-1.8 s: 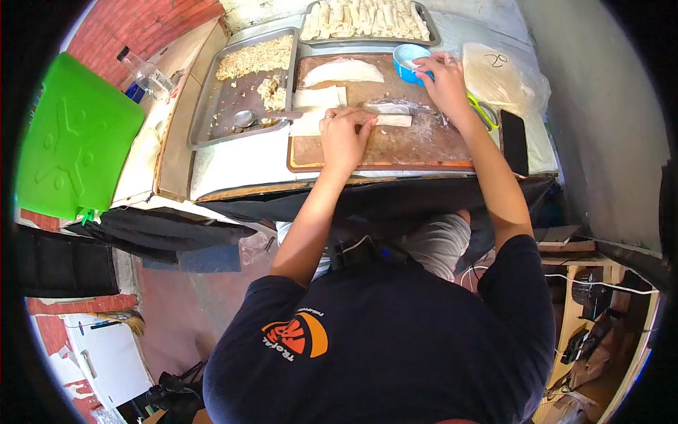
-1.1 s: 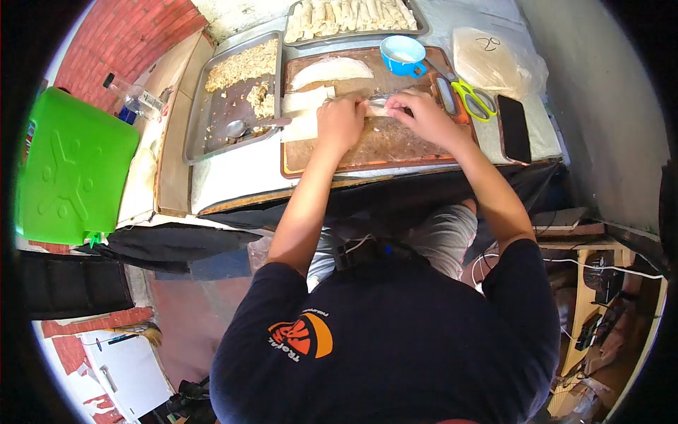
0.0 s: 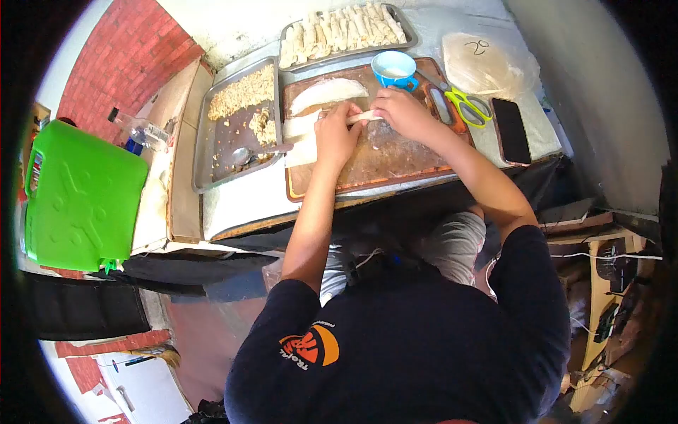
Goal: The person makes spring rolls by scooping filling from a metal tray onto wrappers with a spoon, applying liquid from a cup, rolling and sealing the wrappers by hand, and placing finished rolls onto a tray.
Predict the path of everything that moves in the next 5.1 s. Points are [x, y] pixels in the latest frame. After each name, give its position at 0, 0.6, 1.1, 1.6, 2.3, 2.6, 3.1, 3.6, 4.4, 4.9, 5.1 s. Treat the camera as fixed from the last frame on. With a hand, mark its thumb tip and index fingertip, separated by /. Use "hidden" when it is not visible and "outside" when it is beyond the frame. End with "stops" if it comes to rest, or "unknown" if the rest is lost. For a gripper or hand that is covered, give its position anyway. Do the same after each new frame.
rolled spring roll: [366, 116] [347, 98] [307, 28] hidden hidden hidden hidden hidden hidden hidden hidden
square spring roll wrapper: [302, 138] [302, 138] [302, 138] [302, 138] [302, 135] [301, 128] [294, 124] [297, 132] [271, 204] [328, 214] [334, 162]
left hand: [364, 120]/[356, 114] [320, 167]/[313, 161] [244, 190]/[235, 188] [246, 187]/[238, 185] [247, 186]/[240, 183] [264, 170]/[255, 167] [333, 135]/[320, 123] [308, 140]/[297, 116] [269, 213]/[287, 190] [332, 202]/[352, 180] [352, 160]/[353, 129]
right hand: [377, 114]/[375, 110] [361, 104]/[363, 100] [301, 26]/[310, 25] [302, 86]/[306, 83] [313, 107]/[316, 104] [319, 99]/[323, 100] [330, 95]/[325, 99] [315, 134]/[314, 109] [316, 118]/[313, 110] [330, 102]/[330, 94] [381, 107]/[358, 118]

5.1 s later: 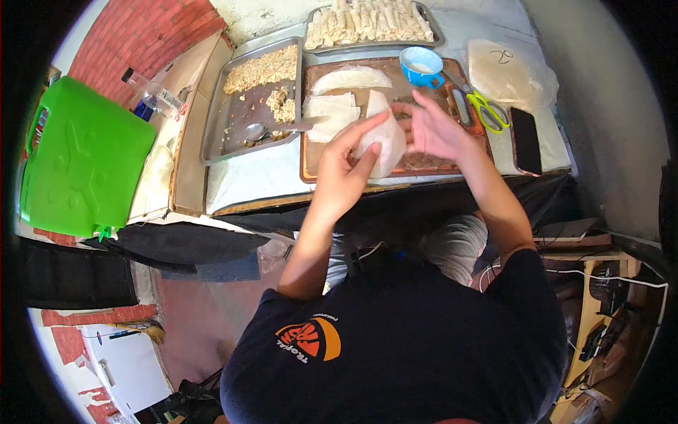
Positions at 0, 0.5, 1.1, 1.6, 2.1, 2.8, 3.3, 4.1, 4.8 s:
square spring roll wrapper: [383, 136] [403, 132] [406, 131] [391, 124] stops
half-moon spring roll wrapper: [352, 77] [352, 77] [344, 79] [345, 79] [349, 74] [396, 130] [400, 149] stops
half-moon spring roll wrapper: hidden hidden hidden hidden hidden [373, 106] [373, 106] [376, 103] [354, 76]
left hand: [378, 145]/[383, 114] [390, 140]/[384, 121] [396, 140]/[386, 114] [374, 130]/[360, 111] [326, 129]/[321, 115] [379, 132]/[375, 126] [381, 151]/[374, 144] [363, 105]/[356, 100] [372, 155]/[361, 149]
right hand: [409, 98]/[384, 106] [406, 127]/[405, 107] [364, 79]/[364, 68] [357, 78]/[361, 71] [359, 73]/[359, 69] [411, 124]/[405, 118] [419, 145]/[420, 137] [420, 143]/[420, 139] [421, 141]/[426, 141]

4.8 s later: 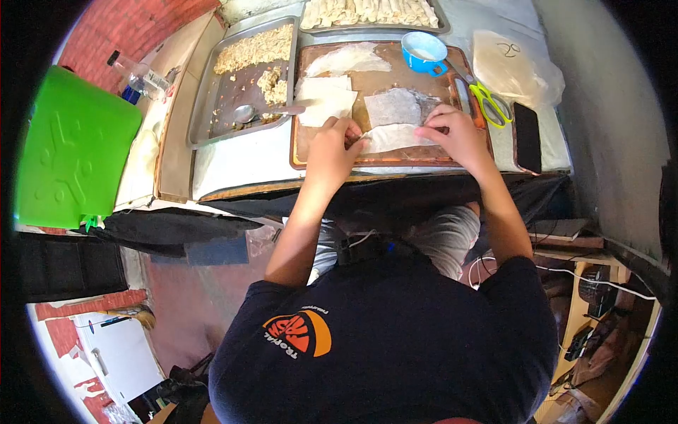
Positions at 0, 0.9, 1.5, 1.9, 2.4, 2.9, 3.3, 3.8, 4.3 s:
metal spoon: [268, 110] [269, 78] [280, 109] [297, 100] [290, 84] [430, 111] [442, 105] [288, 103] [274, 112]
half-moon spring roll wrapper: [393, 138] [403, 137] [403, 137] [403, 137] [403, 137] [403, 137] [410, 135] [399, 142] [399, 138]
left hand: [367, 143]/[355, 135] [235, 162]/[232, 161] [268, 132]/[260, 124] [270, 139]/[254, 106] [264, 121]/[232, 74] [384, 132]/[376, 84] [403, 143]/[408, 130] [393, 161]/[397, 140] [372, 157]/[372, 143]
right hand: [419, 131]/[425, 131] [296, 73]/[286, 68] [303, 102]/[296, 102] [297, 99]/[297, 106] [304, 78]/[307, 86] [456, 114]/[455, 116] [467, 104]/[470, 104] [296, 105]/[288, 104] [418, 117]/[410, 103]

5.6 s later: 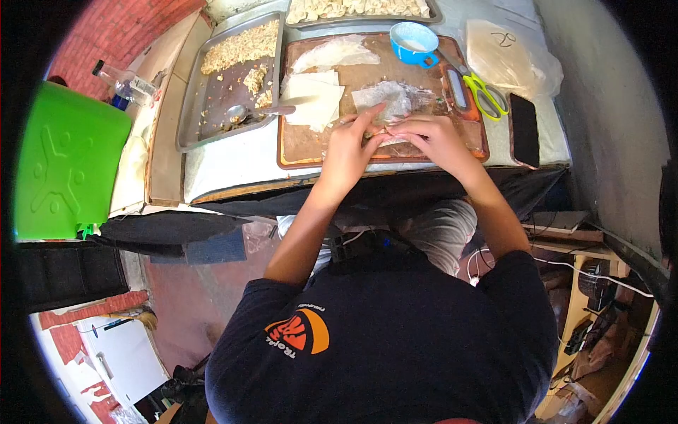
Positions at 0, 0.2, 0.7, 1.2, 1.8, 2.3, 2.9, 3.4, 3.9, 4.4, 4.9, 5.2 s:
left hand: [388, 138]/[383, 103] [385, 142]/[381, 107] [387, 141]/[382, 107] [384, 143]/[377, 111] [342, 145]/[330, 140] [373, 145]/[369, 136] [377, 156]/[373, 137] [373, 156]/[367, 140] [373, 143]/[370, 130] [374, 139]/[376, 130] [377, 132]/[374, 125] [379, 135]/[377, 130]
right hand: [400, 137]/[393, 127] [404, 135]/[397, 125] [397, 139]/[392, 124] [411, 137]/[404, 120] [434, 130]/[441, 123] [418, 131]/[423, 120] [406, 148]/[400, 128] [418, 141]/[413, 132] [413, 129]/[415, 124] [405, 136]/[407, 125] [404, 130]/[399, 121] [401, 128]/[395, 120]

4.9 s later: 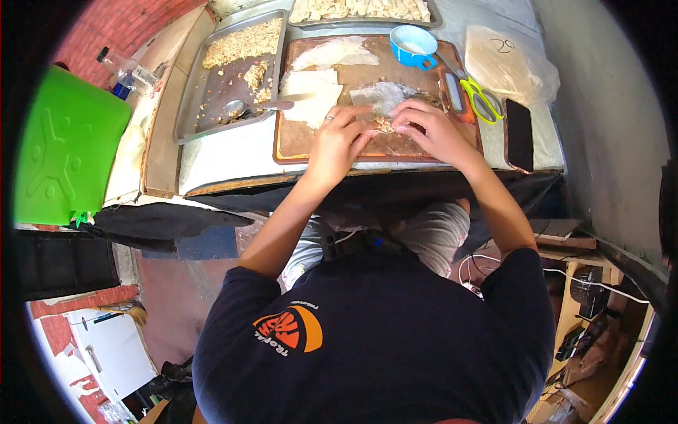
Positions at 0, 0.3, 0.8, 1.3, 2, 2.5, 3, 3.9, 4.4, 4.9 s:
half-moon spring roll wrapper: [383, 126] [385, 127] [382, 119] [380, 119] [386, 117] [384, 114] [381, 111] [380, 107] [380, 103] [378, 102]
left hand: [373, 130]/[370, 123] [375, 134]/[373, 128] [367, 114]/[366, 110] [365, 110]/[367, 103] [379, 119]/[373, 112] [373, 111]/[370, 109] [365, 107]/[356, 109] [370, 103]/[362, 104] [364, 102]/[355, 104] [364, 109]/[359, 103]
right hand: [400, 129]/[395, 121] [398, 127]/[391, 119] [392, 113]/[388, 110] [391, 124]/[388, 114] [394, 102]/[388, 102] [392, 114]/[390, 109] [384, 100]/[392, 100] [384, 106]/[384, 101] [391, 102]/[390, 98] [391, 99]/[390, 95]

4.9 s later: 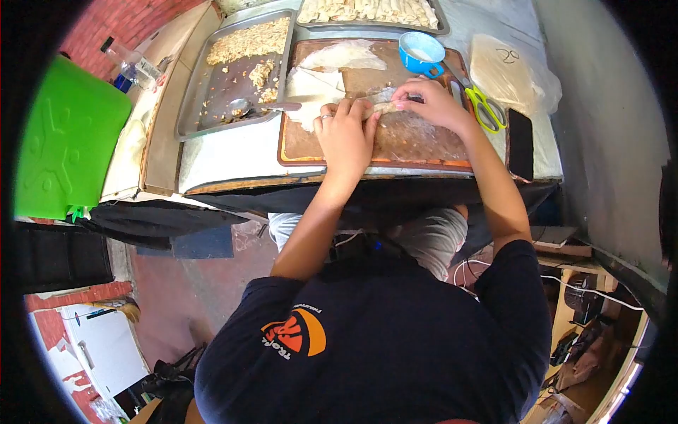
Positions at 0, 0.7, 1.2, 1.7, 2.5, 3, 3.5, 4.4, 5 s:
square spring roll wrapper: [382, 103] [384, 101] [370, 101] [369, 101] [384, 102] [382, 102] [378, 95] [374, 77] [360, 97]
left hand: [371, 114]/[366, 108] [369, 114]/[364, 112] [367, 117]/[362, 114] [368, 118]/[364, 113] [376, 112]/[365, 108] [371, 98]/[369, 94] [366, 92]/[360, 91] [359, 94]/[342, 67] [368, 93]/[366, 79]
right hand: [398, 105]/[397, 101] [402, 46]/[410, 47] [367, 113]/[379, 94] [377, 104]/[383, 89] [400, 117]/[400, 104] [391, 93]/[392, 91] [387, 96]/[386, 90] [377, 82]/[378, 76] [375, 118]/[372, 107]

